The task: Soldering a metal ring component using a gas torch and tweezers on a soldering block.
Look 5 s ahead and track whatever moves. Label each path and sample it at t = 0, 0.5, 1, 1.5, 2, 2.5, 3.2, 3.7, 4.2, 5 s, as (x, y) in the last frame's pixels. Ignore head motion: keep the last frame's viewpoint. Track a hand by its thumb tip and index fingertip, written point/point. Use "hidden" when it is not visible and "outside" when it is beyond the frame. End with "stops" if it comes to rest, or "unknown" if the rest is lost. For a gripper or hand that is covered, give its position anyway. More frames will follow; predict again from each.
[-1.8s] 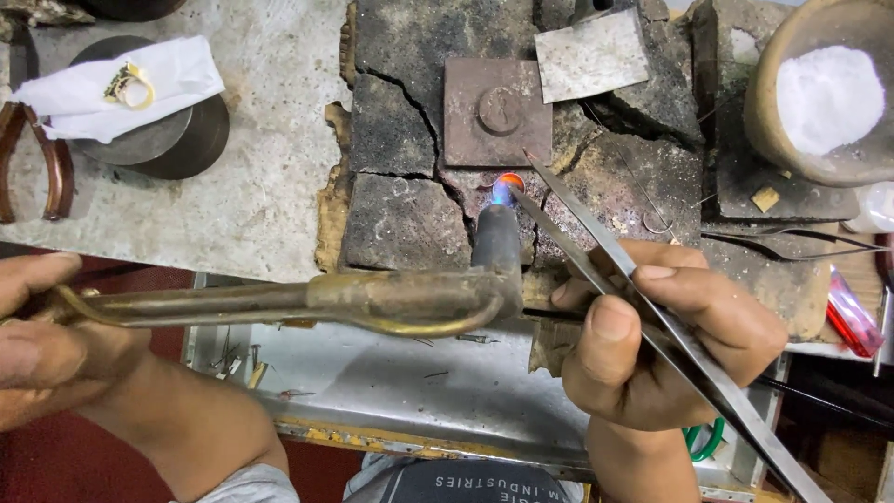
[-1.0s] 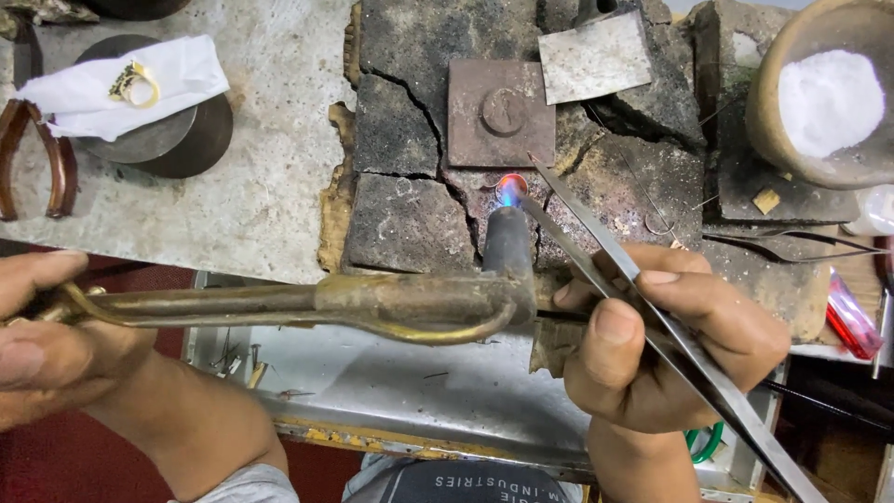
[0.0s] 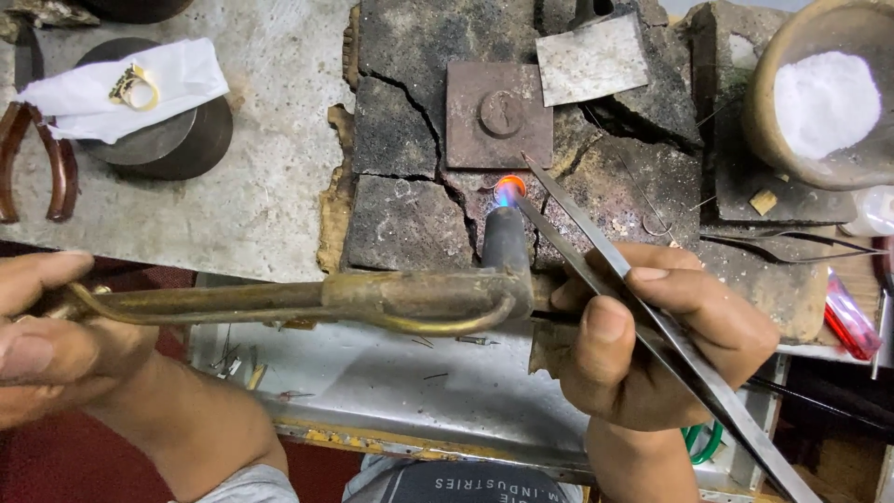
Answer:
long steel tweezers: (657, 326) (659, 329) (661, 329) (656, 328) (653, 325) (653, 324) (662, 330) (665, 329) stops
left hand: (1, 342)/(73, 275) outside/(73, 273) (1, 345)/(78, 265) (9, 345)/(73, 269) (17, 330)/(78, 270) (10, 335)/(80, 269) unknown
right hand: (613, 309)/(659, 290) (620, 309)/(664, 294) (617, 308)/(660, 292) (615, 309)/(658, 293) (611, 304)/(654, 289) (609, 301)/(655, 291) (625, 311)/(667, 295) (628, 309)/(669, 295) (639, 319)/(681, 306) (638, 317)/(679, 304)

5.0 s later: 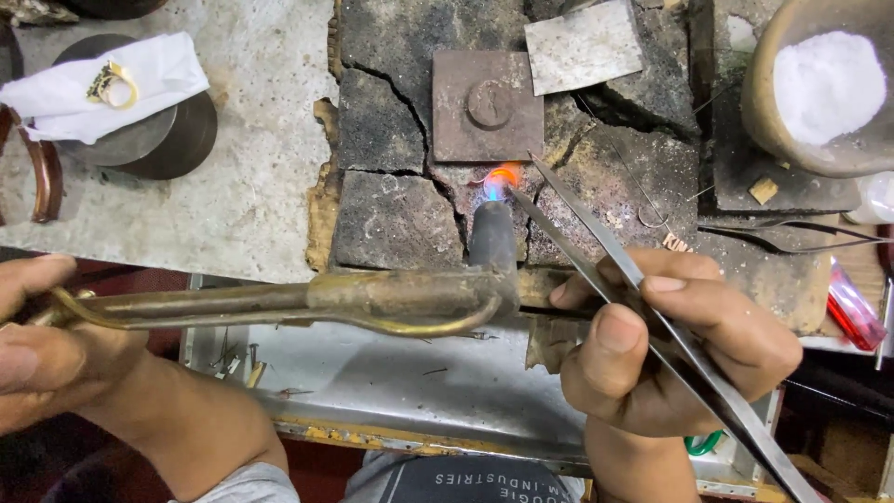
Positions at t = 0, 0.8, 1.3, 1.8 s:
brass gas torch: (310, 298) (313, 298) (292, 309) (289, 311)
left hand: outside/(63, 271) outside/(61, 273) outside/(47, 291) outside/(41, 288)

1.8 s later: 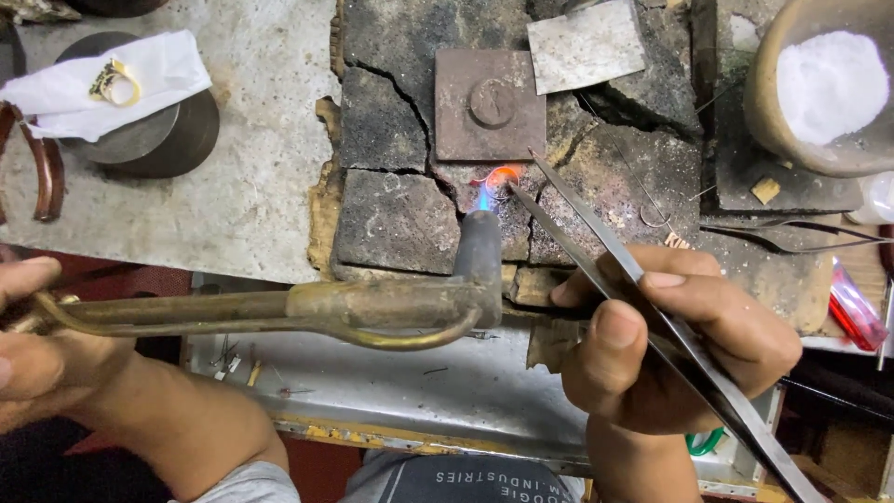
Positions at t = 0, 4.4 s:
right hand: (625, 309)/(675, 297) (640, 333)/(690, 321)

